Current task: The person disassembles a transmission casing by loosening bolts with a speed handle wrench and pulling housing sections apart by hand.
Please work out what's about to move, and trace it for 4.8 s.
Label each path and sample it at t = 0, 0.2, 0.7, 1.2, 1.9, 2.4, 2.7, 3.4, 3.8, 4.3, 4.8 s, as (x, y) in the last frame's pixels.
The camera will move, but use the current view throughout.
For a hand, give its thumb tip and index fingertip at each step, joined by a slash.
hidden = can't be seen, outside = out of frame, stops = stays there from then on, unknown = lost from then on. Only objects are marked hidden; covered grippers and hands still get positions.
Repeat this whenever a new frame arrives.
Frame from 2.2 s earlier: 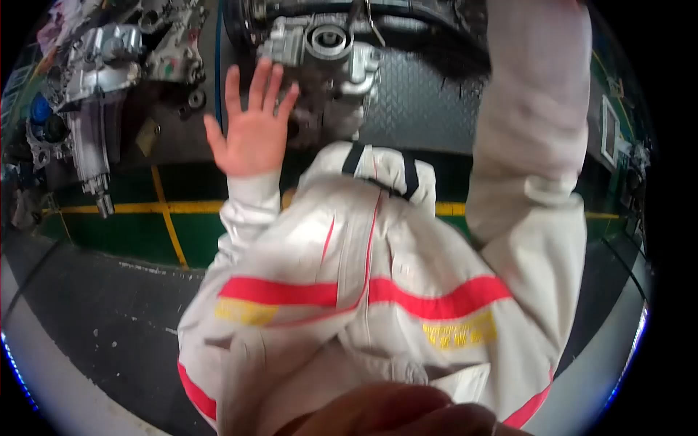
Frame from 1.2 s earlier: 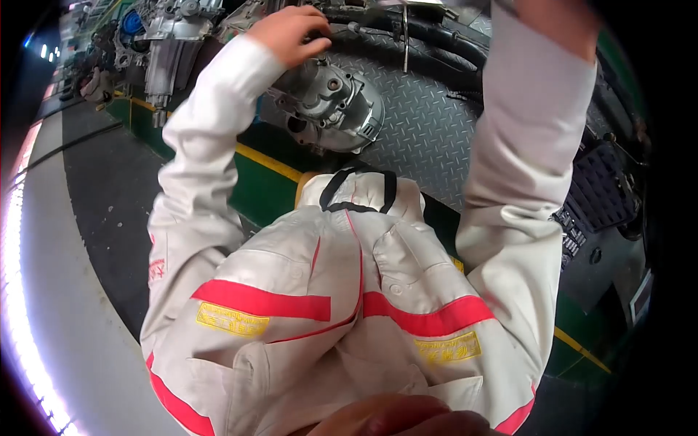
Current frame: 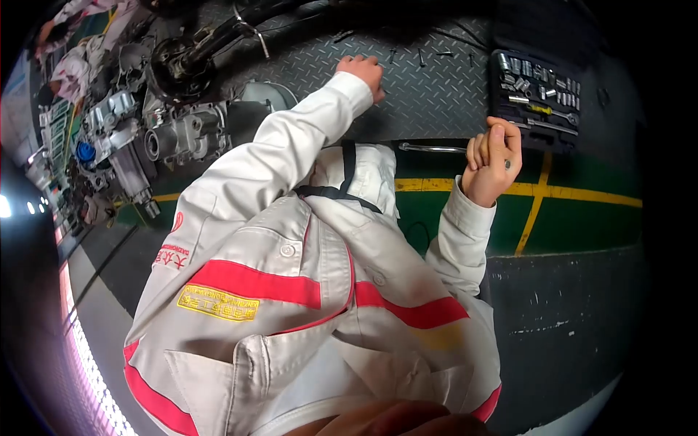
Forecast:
chrome speed handle wrench: (447, 149) (439, 159) (167, 111) (84, 118) (111, 107) (104, 100) (98, 112) (75, 134) (90, 150) (115, 59) (102, 102)
left hand: (373, 89)/(369, 76) (364, 82)/(354, 60) (209, 189)/(204, 191) (163, 195)/(162, 192) (163, 166)/(169, 163) (168, 162)/(174, 160) (166, 161)/(170, 158) (82, 173)/(78, 149) (114, 170)/(106, 160) (139, 171)/(139, 163) (148, 165)/(149, 158)
right hand: (500, 127)/(491, 122) (489, 125)/(478, 121) (78, 45)/(71, 106) unknown

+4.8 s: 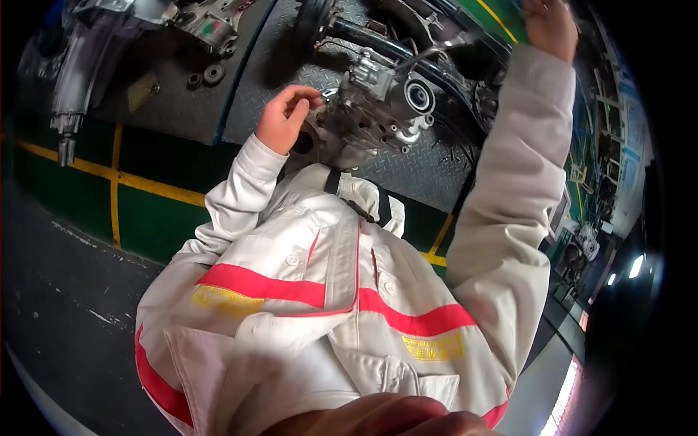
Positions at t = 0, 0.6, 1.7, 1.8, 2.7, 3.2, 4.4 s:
chrome speed handle wrench: (458, 39) (467, 12) (471, 34) (477, 29) (462, 151) (467, 135) (470, 61)
dark housing bolt: hidden hidden hidden hidden (395, 73) hidden (400, 55)
left hand: (308, 101)/(316, 93) (301, 108)/(311, 99) (306, 103)/(315, 97) (301, 100)/(310, 95) (397, 68)/(398, 62) (409, 61)/(412, 55) (396, 72)/(386, 73)

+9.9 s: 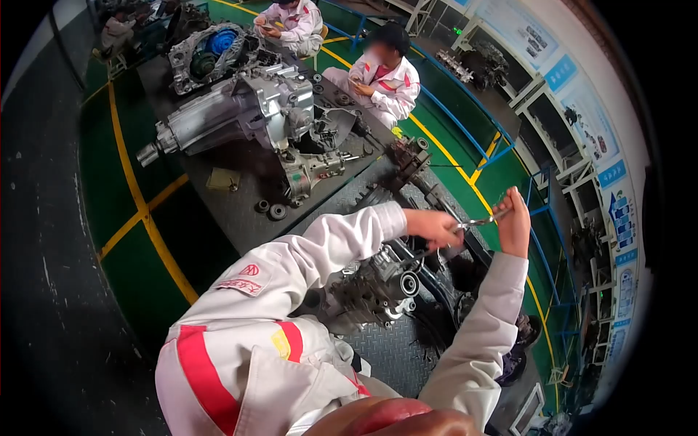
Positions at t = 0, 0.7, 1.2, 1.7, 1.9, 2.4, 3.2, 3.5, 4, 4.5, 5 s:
chrome speed handle wrench: (456, 227) (482, 254) (471, 247) (473, 238) (488, 248) (487, 248) (491, 236) (488, 305) (432, 327) (438, 339) (444, 350)
left hand: (460, 244)/(459, 246) (485, 283)/(480, 287) (468, 270)/(464, 273) (467, 264)/(467, 264) (488, 259)/(490, 253) (483, 256)/(484, 251) (497, 236)/(502, 217) (407, 234)/(408, 233) (404, 257)/(401, 253) (405, 270)/(402, 262) (389, 264)/(385, 255)
right hand: (515, 188)/(509, 193) (509, 194)/(502, 197) (513, 188)/(505, 191) (514, 191)/(508, 190) (512, 213)/(504, 211) (511, 210)/(503, 207) (578, 244)/(575, 236) (539, 321)/(538, 310) (437, 319)/(432, 318) (435, 329)/(433, 326) (446, 344)/(444, 342)

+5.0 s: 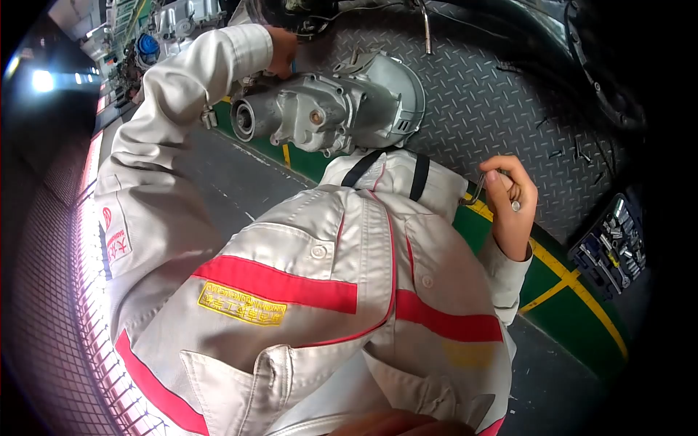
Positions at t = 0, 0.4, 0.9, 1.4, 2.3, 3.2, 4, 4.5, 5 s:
chrome speed handle wrench: (478, 191) (479, 195) (483, 230) (451, 287) (294, 255) (302, 261) (281, 236) (269, 223) (257, 224)
aluminium tail housing with round seal: (284, 114) (284, 114) (284, 114) (284, 114) (283, 116) (226, 146) (266, 104) (285, 82) (274, 86)
left hand: (282, 69)/(275, 62) (267, 73)/(265, 67) (382, 161)/(376, 150) (486, 164)/(478, 147) (262, 140)/(246, 109) (194, 175)/(172, 145) (257, 115)/(245, 106) (281, 90)/(267, 80) (273, 91)/(257, 83)
right hand: (490, 171)/(485, 166) (490, 173)/(486, 168) (496, 214)/(493, 209) (470, 269)/(468, 261) (294, 261)/(293, 252) (306, 270)/(305, 262) (281, 241)/(280, 236) (269, 226)/(268, 224) (229, 179)/(241, 166)

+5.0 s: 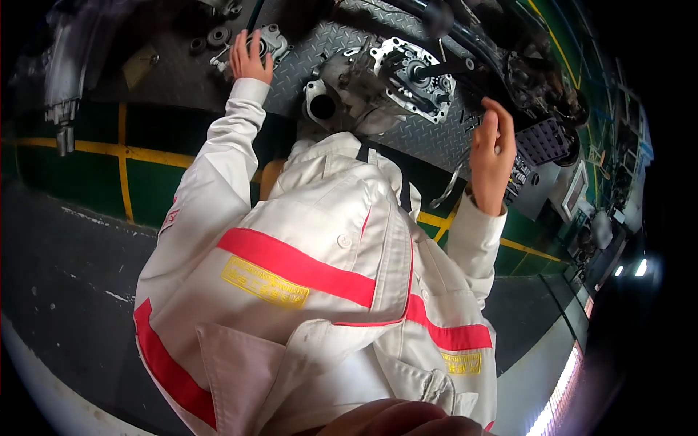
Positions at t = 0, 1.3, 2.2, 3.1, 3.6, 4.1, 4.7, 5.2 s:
chrome speed handle wrench: (453, 183) (459, 128) (496, 154) (458, 181) (429, 164) (427, 171) (469, 189) (511, 176)
aluminium tail housing with round seal: (260, 51) (236, 60) stops
aluminium main transmission casing with shafts: (373, 89) (369, 89) (375, 95) (376, 105) (351, 94) (343, 103) (360, 111) (367, 119)
left hand: (269, 54)/(259, 34) (319, 98)/(313, 94) (318, 105)/(296, 97) (370, 100)/(337, 66) (352, 104)/(320, 72) (348, 130)/(318, 102) (346, 149)/(313, 127) (356, 167)/(344, 152)
right hand: (486, 113)/(482, 104) (460, 52)/(455, 57) (501, 100)/(492, 100) (466, 155)/(460, 152) (436, 137)/(430, 133) (426, 148)/(424, 140) (496, 179)/(493, 170) (560, 192)/(562, 181)

